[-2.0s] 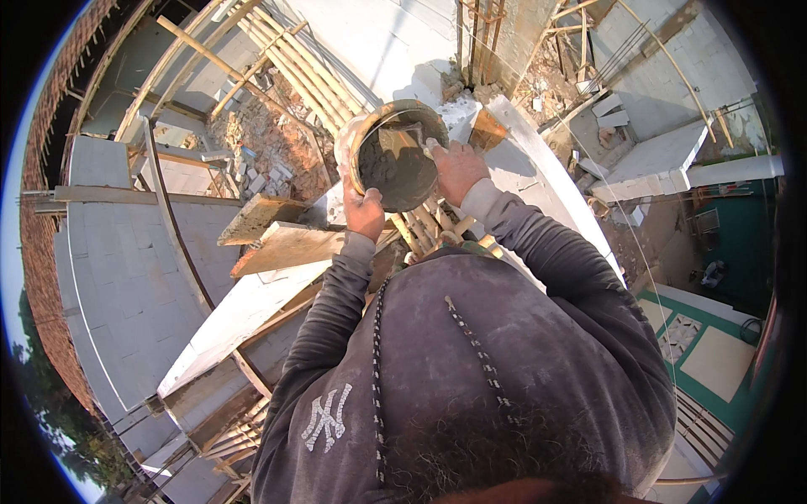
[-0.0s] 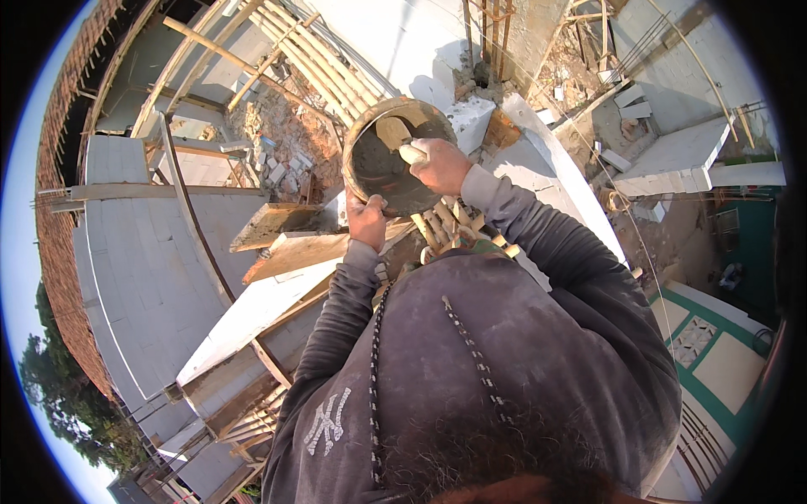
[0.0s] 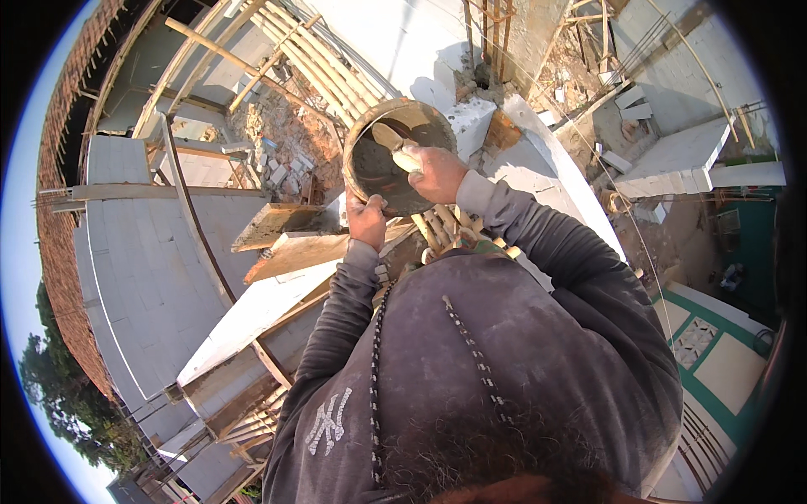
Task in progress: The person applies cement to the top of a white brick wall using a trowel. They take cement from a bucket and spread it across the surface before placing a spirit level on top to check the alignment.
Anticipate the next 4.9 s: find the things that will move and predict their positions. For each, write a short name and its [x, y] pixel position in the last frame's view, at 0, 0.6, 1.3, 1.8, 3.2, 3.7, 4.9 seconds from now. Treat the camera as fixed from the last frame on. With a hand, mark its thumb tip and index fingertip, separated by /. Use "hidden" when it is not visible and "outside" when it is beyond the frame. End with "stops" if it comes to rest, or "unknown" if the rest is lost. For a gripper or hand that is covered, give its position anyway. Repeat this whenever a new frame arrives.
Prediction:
cement-crusted bucket: [398, 156] [399, 167] [395, 142] [402, 133] [533, 287] [518, 390] [428, 383]
trowel with wooden handle: [396, 145] [416, 154] [437, 130] [401, 154] [549, 280] [532, 399] [397, 416]
left hand: [381, 198]/[371, 173] [381, 206]/[369, 174] [376, 191]/[355, 145] [370, 186]/[357, 151] [506, 256]/[531, 235] [576, 263]/[612, 249] [609, 301]/[635, 281]
right hand: [417, 175]/[407, 160] [453, 195]/[436, 168] [455, 161]/[450, 134] [432, 174]/[416, 160] [534, 305]/[562, 287] [503, 394]/[513, 397] [406, 402]/[407, 401]

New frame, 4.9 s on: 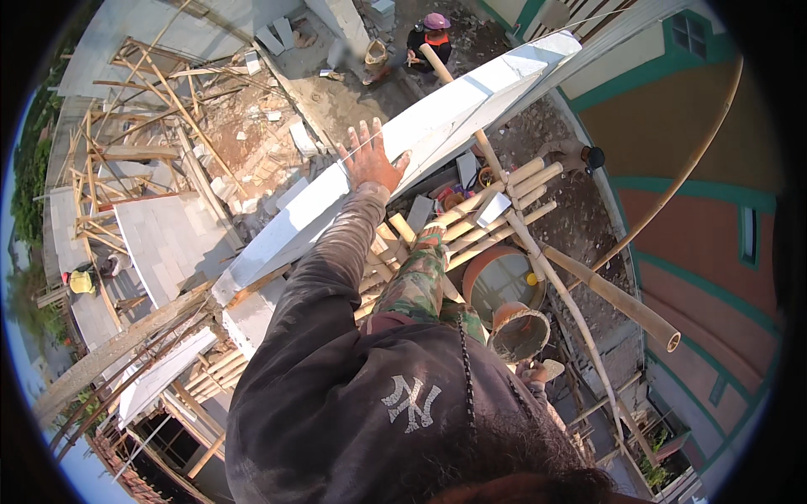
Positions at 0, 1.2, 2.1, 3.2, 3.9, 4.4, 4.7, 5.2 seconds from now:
cement-crusted bucket: [518, 333] [502, 277] [503, 259] hidden hidden hidden hidden hidden
trowel with wooden handle: [543, 373] [508, 304] [504, 272] hidden hidden hidden hidden [479, 277]
left hand: [405, 156]/[374, 122] [353, 112]/[368, 92] [359, 112]/[355, 93] [410, 128]/[374, 112] [406, 123]/[367, 104] [396, 112]/[356, 90] [374, 107]/[351, 83] [388, 107]/[355, 89]
right hand: [533, 360]/[531, 359] [505, 295]/[504, 294] [515, 271]/[512, 269] [478, 252]/[479, 252] [467, 266]/[468, 267] [453, 280]/[455, 283] [449, 280]/[451, 283] [468, 276]/[469, 280]

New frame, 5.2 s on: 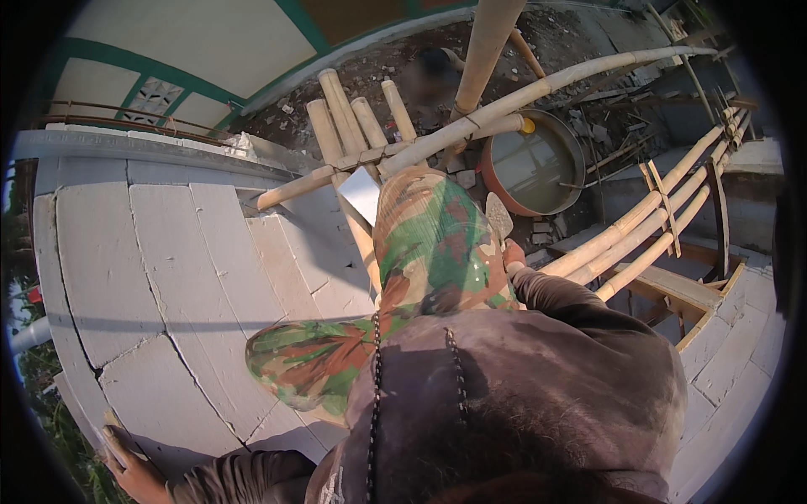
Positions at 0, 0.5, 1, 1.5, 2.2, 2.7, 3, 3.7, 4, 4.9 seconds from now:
trowel with wooden handle: [501, 227] [362, 79] [91, 240] [47, 400] [56, 391] [57, 398] [72, 390] [160, 436] [189, 455] [193, 500]
orange bucket of cement: hidden hidden hidden [490, 149] [495, 177] [520, 210] [534, 208] [538, 217] [518, 186] [339, 283]
left hand: [107, 433]/[106, 446] [247, 234]/[226, 206] [136, 292]/[139, 292] [76, 437]/[65, 431] [82, 442]/[74, 432] [89, 449]/[78, 430] [107, 432]/[100, 419] [199, 482]/[186, 472] [231, 499]/[218, 489] outside
right hand: [495, 247]/[503, 244] [379, 114]/[384, 105] [344, 168]/[338, 165] [508, 196]/[513, 198] [514, 185]/[528, 178] [535, 210]/[533, 208] [539, 220]/[536, 220] [561, 221]/[561, 194] [523, 154]/[527, 158] [270, 312]/[296, 305]

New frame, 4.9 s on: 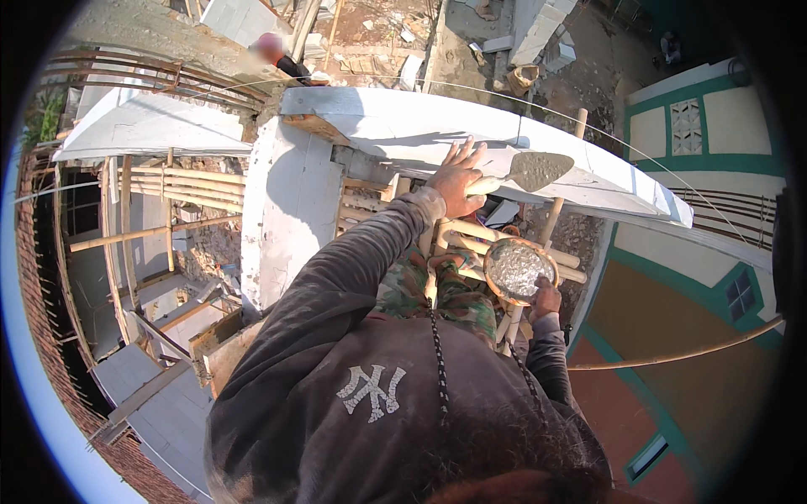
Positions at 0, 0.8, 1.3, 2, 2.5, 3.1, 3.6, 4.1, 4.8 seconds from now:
trowel with wooden handle: [520, 176] [248, 296] [260, 327] [200, 290] [200, 266] [197, 266] [304, 157] [308, 122] [314, 114]
orange bucket of cement: [520, 271] [289, 250] [201, 268] [209, 241] [193, 246] [224, 224] [246, 230] stops
left hand: [479, 200]/[478, 180] [288, 312]/[284, 303] [296, 334]/[296, 332] [243, 290]/[234, 283] [242, 271]/[238, 265] [244, 276]/[235, 270] [255, 287]/[248, 287] [248, 297]/[250, 289] [250, 293]/[248, 290]
right hand: [539, 278]/[532, 278] [261, 245]/[266, 242] [160, 244]/[166, 247] [173, 261]/[177, 263] [150, 252]/[159, 257] [211, 279]/[216, 265] [302, 154]/[314, 162] [293, 116]/[305, 128] [310, 109]/[323, 118]

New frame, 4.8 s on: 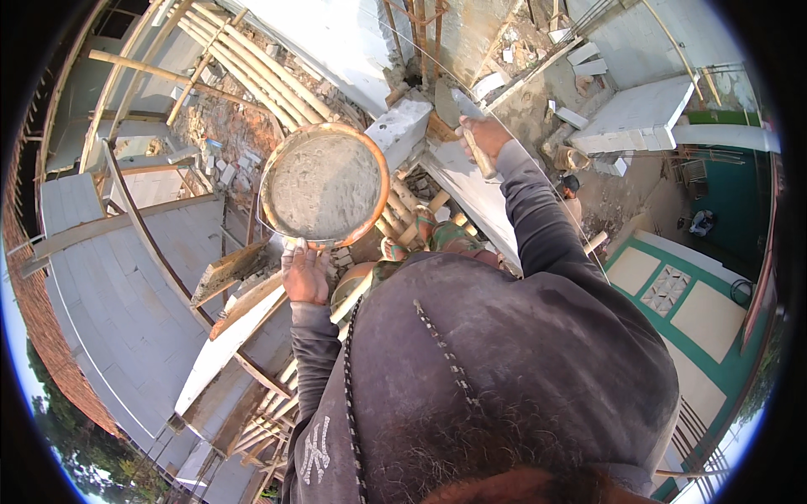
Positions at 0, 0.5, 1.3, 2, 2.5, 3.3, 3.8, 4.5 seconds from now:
trowel with wooden handle: [459, 126] [382, 155] [369, 189] [428, 127] [427, 142] [442, 121] [455, 132] [448, 119]
left hand: [300, 245]/[298, 238] [308, 229]/[300, 225] [310, 238]/[302, 231] [299, 249]/[294, 240] [291, 250]/[286, 242] [300, 245]/[293, 238] stops
right hand: [462, 121]/[461, 134] [418, 170]/[428, 152] [386, 195]/[388, 185] [445, 126]/[428, 134] [436, 171]/[439, 155] [452, 121]/[446, 127] [463, 138]/[461, 138] [441, 138]/[453, 119]

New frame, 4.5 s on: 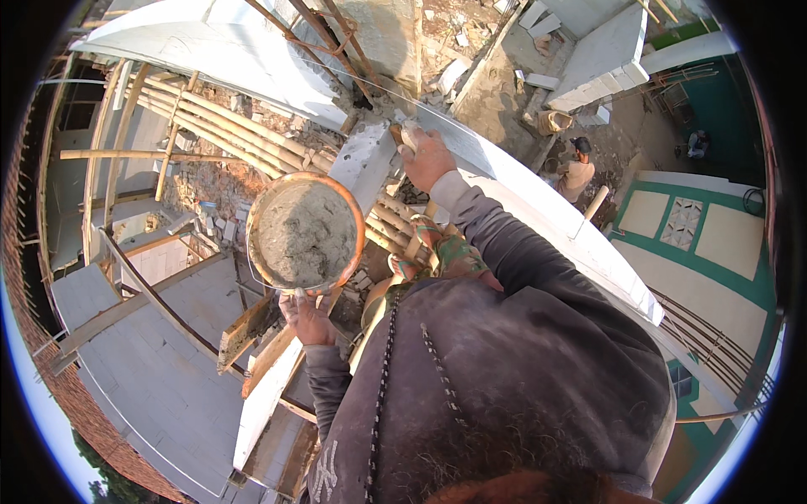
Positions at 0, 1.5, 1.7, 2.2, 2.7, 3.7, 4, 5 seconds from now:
trowel with wooden handle: [403, 132] [339, 242] [335, 241] [386, 131] [326, 186] [393, 126] [398, 164] [354, 123]
left hand: [296, 295]/[291, 290] [313, 279]/[303, 273] [310, 282]/[301, 275] [307, 288]/[297, 280] [309, 271]/[296, 263] [304, 285]/[295, 275] stops
right hand: [403, 153]/[409, 130] [357, 243]/[356, 231] [353, 241]/[349, 229] [392, 125]/[388, 130] [345, 178]/[337, 163] [396, 116]/[390, 124] [400, 164]/[398, 164] [348, 115]/[349, 117]

